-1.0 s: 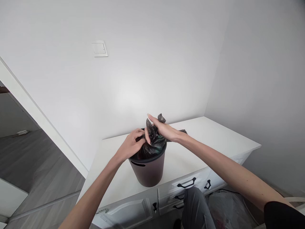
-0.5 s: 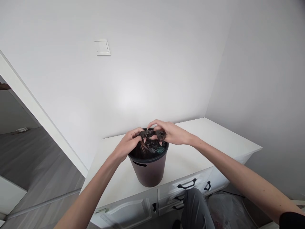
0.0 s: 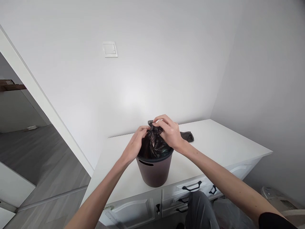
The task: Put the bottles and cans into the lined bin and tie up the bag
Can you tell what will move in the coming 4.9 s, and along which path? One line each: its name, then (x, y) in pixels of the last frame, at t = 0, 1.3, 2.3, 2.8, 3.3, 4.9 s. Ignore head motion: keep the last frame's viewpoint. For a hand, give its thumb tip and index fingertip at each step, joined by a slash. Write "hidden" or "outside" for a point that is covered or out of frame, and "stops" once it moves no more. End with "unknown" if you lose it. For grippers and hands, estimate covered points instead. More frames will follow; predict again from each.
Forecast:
filled black trash bag: (154, 142) (151, 142) (205, 119) (194, 145) (198, 150) (201, 153)
left hand: (148, 131)/(153, 134) (146, 121)/(144, 130) (122, 168)/(123, 168) stops
right hand: (163, 126)/(154, 127) (150, 142)/(153, 137) (222, 102)/(220, 105) (209, 135)/(208, 138) (215, 142)/(215, 143) (187, 162)/(183, 169)

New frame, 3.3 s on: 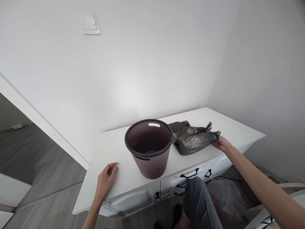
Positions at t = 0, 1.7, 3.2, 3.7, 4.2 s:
new black bin liner: (179, 126) (179, 126) (179, 126) (174, 135) (180, 174)
left hand: (117, 166)/(118, 165) (117, 165)/(118, 165) (116, 165)/(117, 165) (115, 167)/(117, 166) (128, 184)/(130, 181)
right hand: (212, 130)/(212, 131) (185, 154)/(181, 161) unknown

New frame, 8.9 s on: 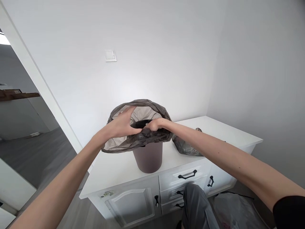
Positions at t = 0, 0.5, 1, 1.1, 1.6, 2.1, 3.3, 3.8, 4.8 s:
mauve plastic waste bin: (148, 151) (148, 151) (148, 151) (148, 151) (148, 151) (148, 151) (170, 120) (175, 121) (176, 121)
new black bin liner: (138, 125) (142, 138) (143, 143) (144, 140) (148, 134) (146, 141) (171, 114) (176, 117) (177, 115)
left hand: (143, 129)/(142, 109) (143, 144)/(146, 127) (142, 154)/(147, 130) (141, 143)/(145, 123) (130, 127)/(131, 121) (137, 160)/(128, 137) (122, 158)/(122, 158) (122, 158)/(122, 158) (131, 162)/(129, 155)

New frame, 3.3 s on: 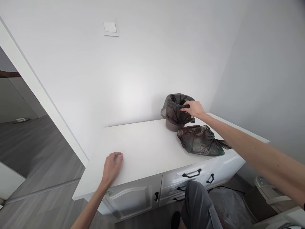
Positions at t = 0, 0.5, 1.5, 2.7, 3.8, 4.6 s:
new black bin liner: (178, 108) (183, 111) stops
left hand: (122, 155)/(122, 155) (122, 155)/(122, 154) (133, 159)/(129, 150) (135, 156)/(129, 147) (135, 154)/(129, 147) (135, 154)/(130, 147)
right hand: (180, 108)/(182, 106) (184, 110)/(187, 103) (158, 151)/(159, 143) (158, 150)/(159, 143) stops

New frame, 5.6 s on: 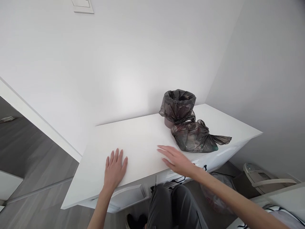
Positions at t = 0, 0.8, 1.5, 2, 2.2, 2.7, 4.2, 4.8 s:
filled black trash bag: (194, 137) (192, 137) (162, 143) (152, 140) (150, 140) (147, 143) (143, 138) (144, 140)
left hand: (126, 159)/(122, 150) (126, 158)/(122, 150) (126, 158)/(123, 150) (126, 159)/(123, 151) (128, 157)/(129, 148) (147, 146)/(147, 147) (145, 151)/(145, 144) (148, 165)/(145, 166)
right hand: (162, 160)/(155, 150) (208, 132)/(209, 133) (178, 154)/(175, 153) (156, 149)/(156, 151) (153, 152)/(153, 153) (153, 154)/(154, 154) (155, 152)/(159, 154) (157, 149)/(159, 154)

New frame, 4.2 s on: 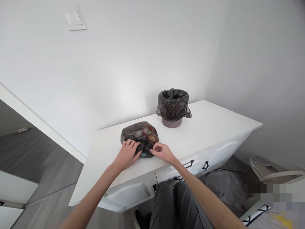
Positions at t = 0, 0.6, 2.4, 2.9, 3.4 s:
filled black trash bag: (140, 139) (140, 140) (133, 151) stops
left hand: (141, 150)/(141, 144) (142, 162)/(140, 164) unknown

